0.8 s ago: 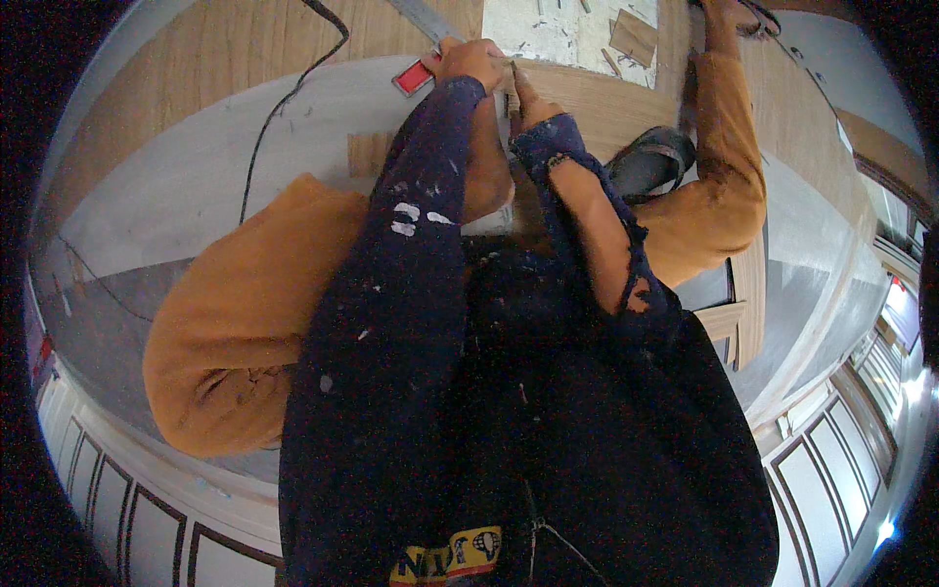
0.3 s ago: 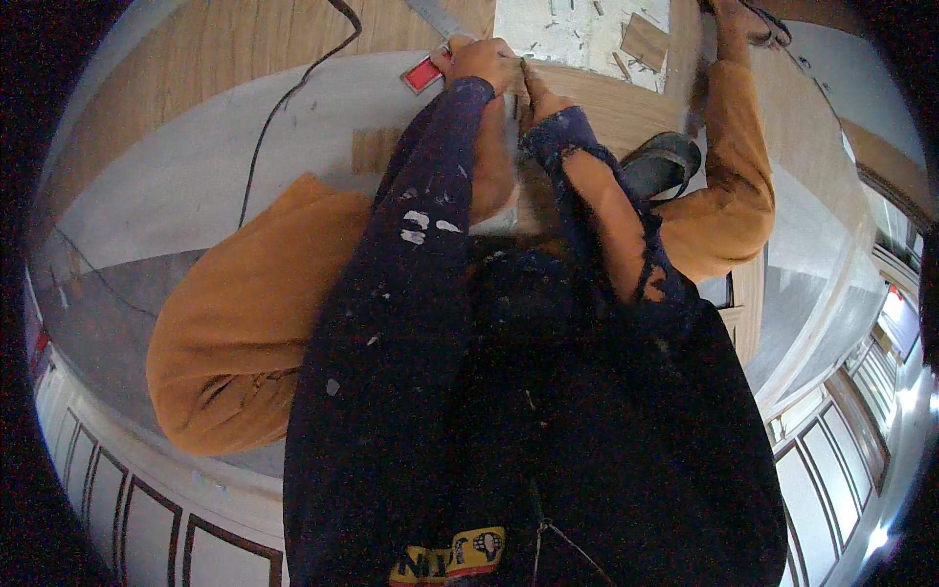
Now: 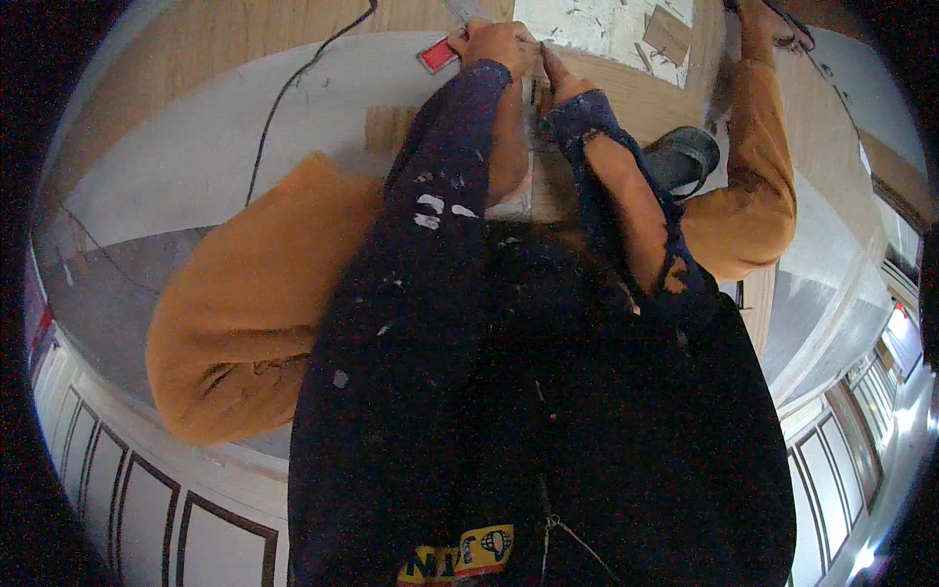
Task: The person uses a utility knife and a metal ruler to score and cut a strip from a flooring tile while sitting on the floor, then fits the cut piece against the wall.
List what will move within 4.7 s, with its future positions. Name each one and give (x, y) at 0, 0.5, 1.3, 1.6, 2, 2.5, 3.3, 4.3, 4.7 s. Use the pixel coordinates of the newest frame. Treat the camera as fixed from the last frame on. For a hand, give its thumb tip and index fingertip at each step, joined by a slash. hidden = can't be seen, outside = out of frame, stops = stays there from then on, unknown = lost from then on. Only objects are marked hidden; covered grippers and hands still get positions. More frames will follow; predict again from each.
red utility knife: (543, 91) (553, 43) (589, 78) (631, 73) (689, 72) (653, 103) stops
wood-grain flooring plank: (634, 97) (634, 97) (634, 97) (634, 97) (634, 97) (634, 97) (634, 97) (648, 99) (660, 100)
left hand: (537, 53)/(533, 43) (543, 52)/(540, 41) (532, 68)/(533, 44) (530, 64)/(527, 41) (521, 58)/(521, 40) (526, 32)/(526, 18) (499, 18)/(500, 11) (493, 27)/(496, 19) (488, 14)/(492, 11)
right hand: (550, 89)/(550, 50) (551, 70)/(551, 40) (591, 62)/(592, 38) (583, 67)/(587, 43) (670, 51)/(676, 31) (655, 80)/(661, 64) (540, 56)/(547, 38) (522, 44)/(529, 23) (515, 26)/(525, 24)

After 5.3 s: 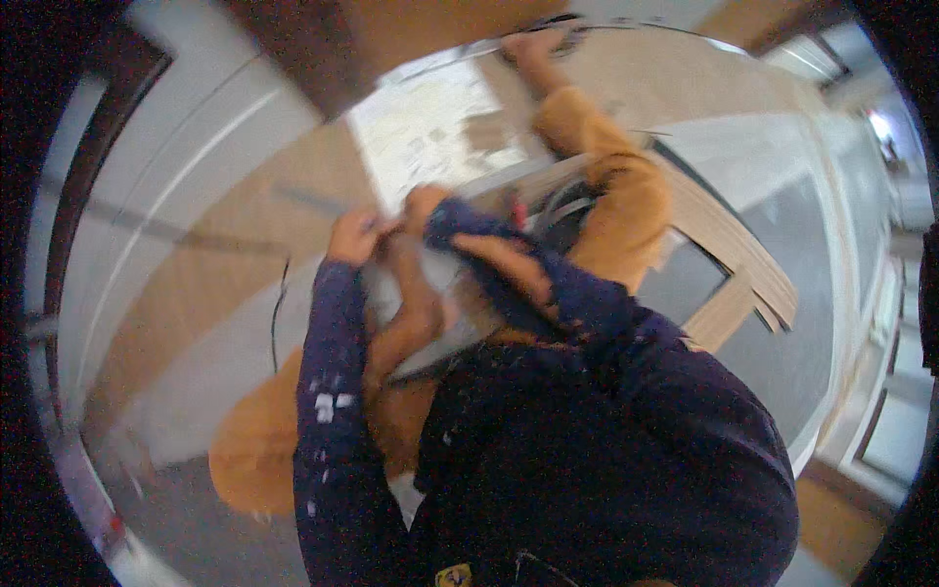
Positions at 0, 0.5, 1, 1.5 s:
wood-grain flooring plank: (499, 195) (489, 218) (486, 210) (503, 177)
left hand: (386, 224)/(379, 223) (396, 233)/(392, 231) (390, 225)/(393, 224) (376, 189)/(384, 197)
right hand: (433, 242)/(440, 237) (411, 228)/(421, 226) (407, 220)/(416, 214) (394, 184)/(405, 183)

